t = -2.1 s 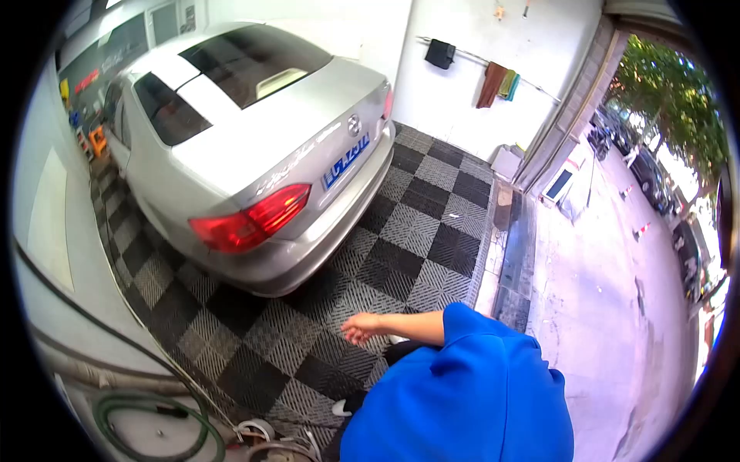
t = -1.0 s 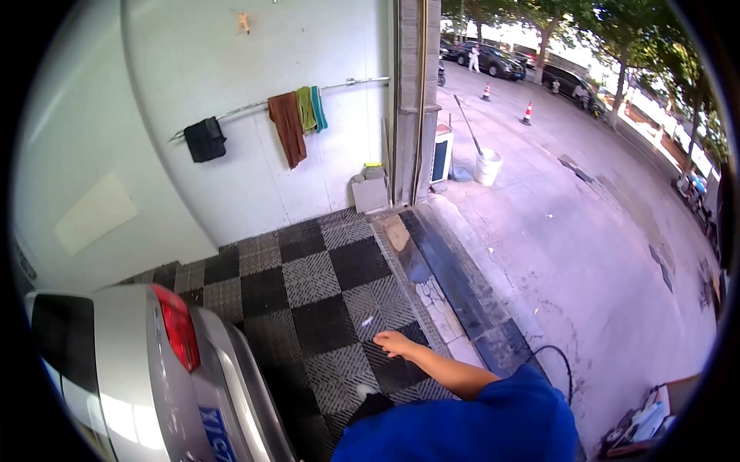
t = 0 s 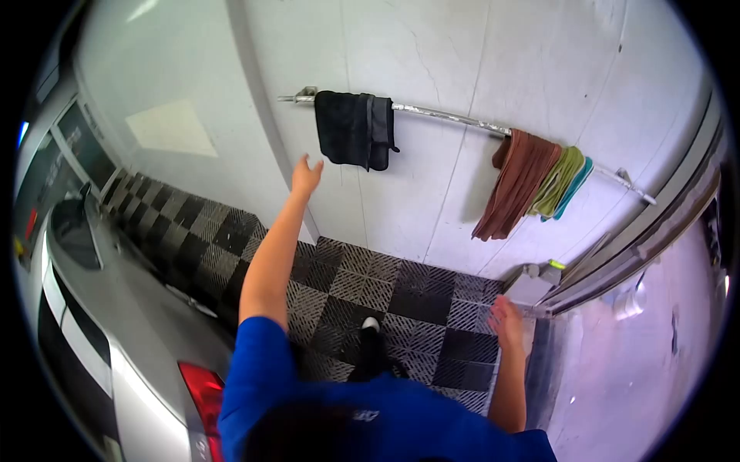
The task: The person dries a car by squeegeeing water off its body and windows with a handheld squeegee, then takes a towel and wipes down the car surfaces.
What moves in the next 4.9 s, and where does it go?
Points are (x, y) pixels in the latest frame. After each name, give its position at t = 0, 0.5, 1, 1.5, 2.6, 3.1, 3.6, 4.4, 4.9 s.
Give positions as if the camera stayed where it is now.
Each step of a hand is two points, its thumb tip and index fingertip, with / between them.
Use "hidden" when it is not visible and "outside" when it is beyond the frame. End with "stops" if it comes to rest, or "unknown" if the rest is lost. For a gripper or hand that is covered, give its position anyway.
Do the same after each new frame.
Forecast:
dark gray towel: (354, 129) (326, 119) (329, 400) outside (166, 402) (139, 422) (137, 452) hidden hidden
left hand: (321, 158)/(304, 153) (289, 121)/(296, 123) (269, 378)/(276, 374) outside outside unknown
right hand: (508, 306)/(502, 303) (449, 191)/(442, 192) (301, 353)/(300, 354) outside (136, 393)/(119, 370) (141, 446)/(135, 441) (129, 454)/(128, 452) unknown

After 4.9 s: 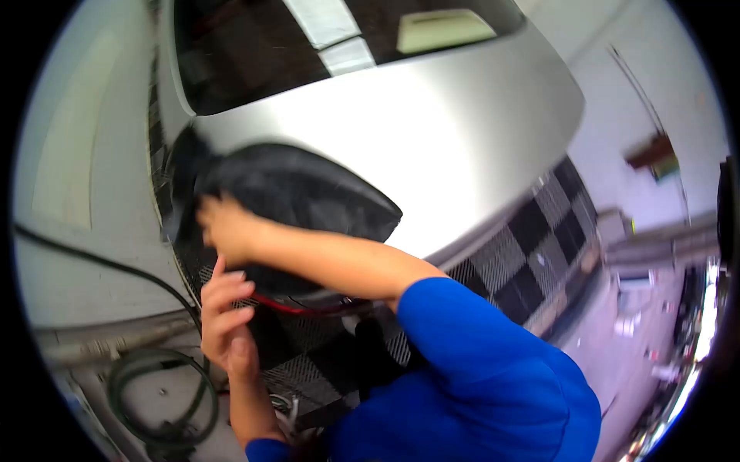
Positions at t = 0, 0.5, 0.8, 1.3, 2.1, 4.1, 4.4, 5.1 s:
dark gray towel: (283, 208) (483, 206) (460, 242) (569, 130) hidden hidden hidden hidden
left hand: (246, 346)/(250, 312) (233, 341)/(236, 319) (381, 252)/(393, 228) (582, 164)/(580, 142) unknown
right hand: (220, 238)/(214, 227) (429, 224)/(453, 196) (463, 228)/(472, 208) (559, 146)/(559, 131) unknown

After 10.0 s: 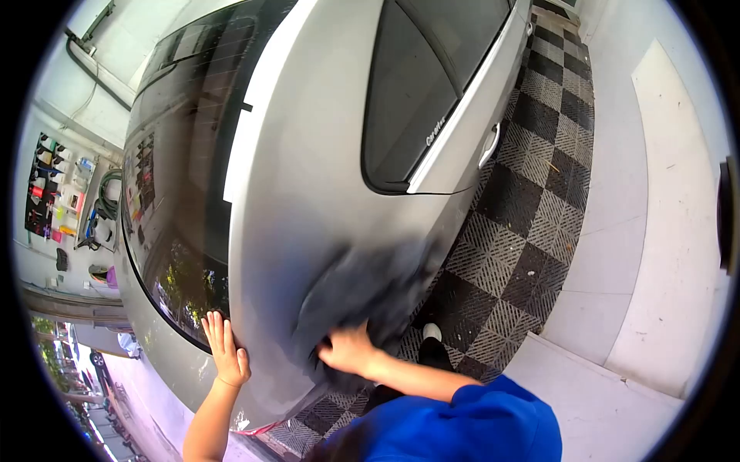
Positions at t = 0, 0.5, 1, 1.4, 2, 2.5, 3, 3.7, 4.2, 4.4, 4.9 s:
dark gray towel: (364, 300) (417, 260) (458, 249) (370, 364) (303, 416) (432, 288) (351, 376) (338, 382) (361, 363) hidden hidden
left hand: (242, 346)/(225, 316) (241, 344)/(223, 315) (243, 341)/(222, 310) (244, 349)/(228, 314) (226, 392)/(220, 374) (232, 395)/(223, 370) (227, 394)/(213, 368) (232, 395)/(220, 370) (224, 395)/(215, 370) (223, 387)/(220, 372) (235, 368)/(229, 352)
right hand: (325, 319)/(329, 283) (410, 279)/(407, 264) (452, 237)/(458, 224) (375, 321)/(389, 300) (293, 403)/(296, 387) (424, 271)/(438, 255) (354, 359)/(358, 350) (339, 366)/(341, 360) (354, 366)/(367, 360) unknown

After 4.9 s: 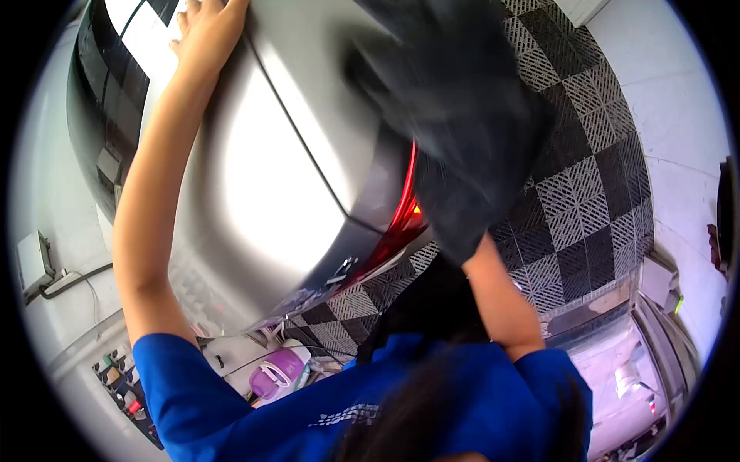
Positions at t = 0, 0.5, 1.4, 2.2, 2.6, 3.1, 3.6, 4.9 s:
dark gray towel: hidden hidden (435, 254) (361, 274) (444, 236) (282, 299) (362, 247) (348, 281)
left hand: outside (244, 341)/(234, 305) unknown

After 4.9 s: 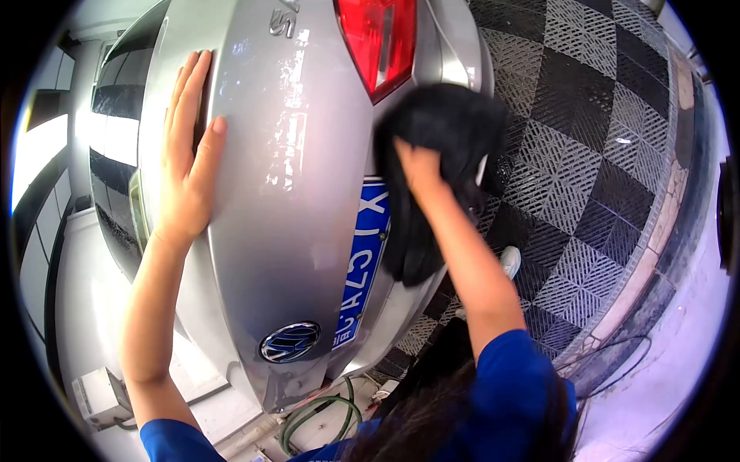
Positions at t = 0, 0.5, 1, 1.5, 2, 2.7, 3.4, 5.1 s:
dark gray towel: (437, 162) (417, 192) (372, 351) (402, 302) (358, 358) (325, 389) (456, 209) (374, 373)
left hand: (221, 115)/(208, 55) (223, 116)/(214, 60) (228, 406)/(213, 406) (250, 399)/(242, 386) (250, 399)/(241, 384) (247, 406)/(242, 401) (258, 391)/(247, 377) (245, 410)/(241, 404)
right hand: (389, 138)/(400, 115) (359, 213)/(357, 191) (339, 378)/(334, 363) (369, 308)/(380, 290) (346, 356)/(340, 348) (326, 378)/(335, 373) (432, 190)/(444, 185) (361, 366)/(371, 361)

